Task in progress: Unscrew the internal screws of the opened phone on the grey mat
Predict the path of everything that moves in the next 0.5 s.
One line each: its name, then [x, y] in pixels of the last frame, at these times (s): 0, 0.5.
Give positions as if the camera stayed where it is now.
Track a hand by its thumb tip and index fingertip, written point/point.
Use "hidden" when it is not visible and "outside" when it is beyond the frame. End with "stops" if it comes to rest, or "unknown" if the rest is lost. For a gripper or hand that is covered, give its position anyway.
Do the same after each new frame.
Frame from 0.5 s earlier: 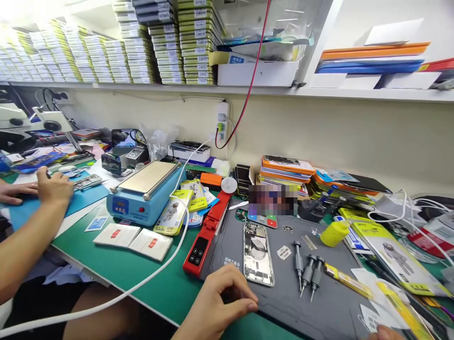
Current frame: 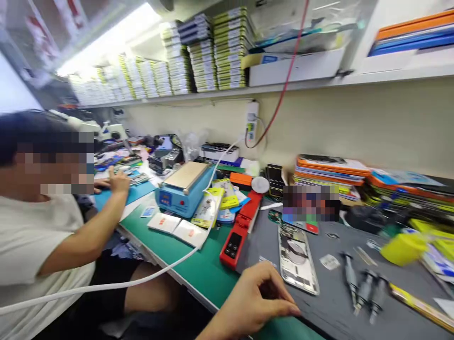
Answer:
left hand: [308, 314]/[285, 303] [296, 301]/[292, 305]

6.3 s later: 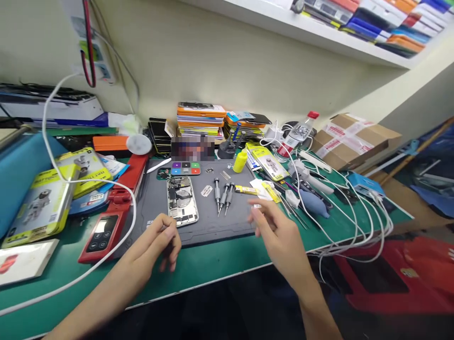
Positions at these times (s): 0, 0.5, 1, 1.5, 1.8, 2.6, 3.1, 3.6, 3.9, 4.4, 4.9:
grey precision screwdriver: [229, 197] [227, 195] [225, 192] [235, 188] [230, 181] [223, 213] [217, 203] [216, 203] [217, 203] [214, 202] [213, 202]
grey precision screwdriver: [223, 198] [223, 198] [219, 197] [208, 189] stops
grey precision screwdriver: [217, 194] [216, 193] [197, 195] stops
left hand: [175, 221]/[172, 242] [203, 243]/[201, 251] [191, 241]/[192, 246] [177, 204]/[178, 232] [173, 199]/[174, 223] [184, 208]/[187, 222] [185, 210]/[186, 218] [183, 207]/[184, 218] [184, 204]/[186, 215] [184, 211]/[186, 221] [185, 209]/[187, 221]
right hand: [258, 211]/[250, 208] [223, 187]/[224, 176] [215, 186]/[220, 180] [232, 187]/[233, 171] [225, 185]/[231, 164] unknown

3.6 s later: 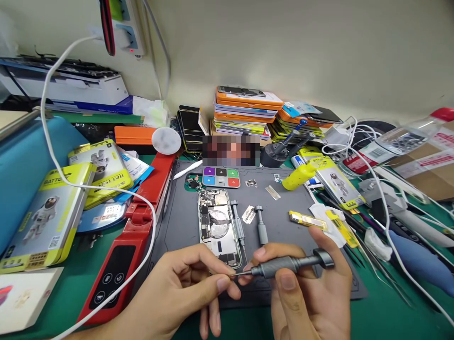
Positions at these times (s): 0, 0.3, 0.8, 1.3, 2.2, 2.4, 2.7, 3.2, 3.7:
grey precision screwdriver: [285, 266] [289, 269] [280, 263] [275, 259] [270, 255] [269, 255] [269, 255] [292, 254] [257, 260]
left hand: [234, 273]/[229, 280] [236, 270]/[234, 279] [234, 278]/[231, 285] [238, 279]/[233, 285] [237, 284]/[232, 287] [237, 285]/[233, 286] [239, 287]/[235, 288] unknown
right hand: [289, 260]/[311, 228] [294, 262]/[315, 234] [286, 257]/[302, 228] [283, 250]/[297, 225] [281, 248]/[287, 217] [281, 248]/[286, 216] [281, 250]/[285, 215] [277, 257]/[325, 231] [245, 264]/[261, 242]

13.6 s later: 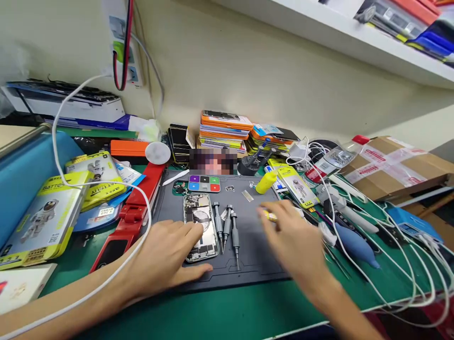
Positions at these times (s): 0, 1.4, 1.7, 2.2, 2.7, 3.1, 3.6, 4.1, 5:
grey precision screwdriver: [236, 237] [255, 235] [264, 247] [225, 246] [212, 250] [212, 248] [230, 246] [231, 244] [227, 253]
left hand: [201, 257]/[191, 248] [194, 260]/[195, 253] [195, 248]/[193, 249] [191, 222]/[193, 230] [192, 226]/[191, 238] [194, 237]/[198, 240] [193, 242]/[194, 248] [196, 219]/[189, 236] [197, 234]/[188, 246]
right hand: [268, 207]/[268, 206] [246, 230]/[252, 205] [244, 242]/[262, 216] [212, 249]/[220, 223] [202, 244]/[200, 222] [216, 255]/[207, 222] [216, 247]/[229, 220] [218, 248]/[226, 220] [221, 264]/[215, 232]

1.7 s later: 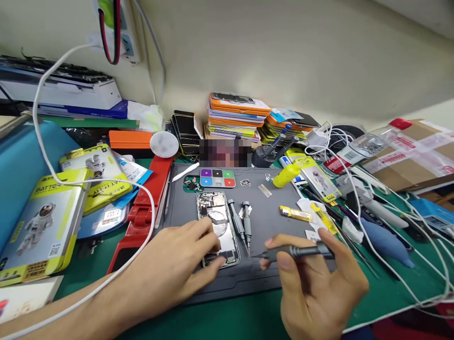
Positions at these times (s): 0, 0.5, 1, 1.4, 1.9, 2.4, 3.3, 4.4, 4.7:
grey precision screwdriver: [294, 252] [247, 249] [233, 254] [233, 252] [254, 250] [253, 247] [250, 257] [276, 241] [266, 249]
left hand: [215, 253]/[213, 253] [210, 225]/[211, 233] [211, 229]/[209, 241] [213, 241]/[218, 244] [212, 246]/[213, 252] [216, 223]/[209, 241] [217, 239]/[208, 252] [219, 242]/[219, 253] [218, 249]/[217, 256]
right hand: [274, 249]/[305, 224] [235, 255]/[252, 233] [224, 251]/[228, 233] [242, 264]/[239, 235] [240, 254]/[265, 231] [243, 254]/[258, 228] [248, 274]/[248, 245] [266, 245]/[291, 224] [254, 250]/[276, 229]

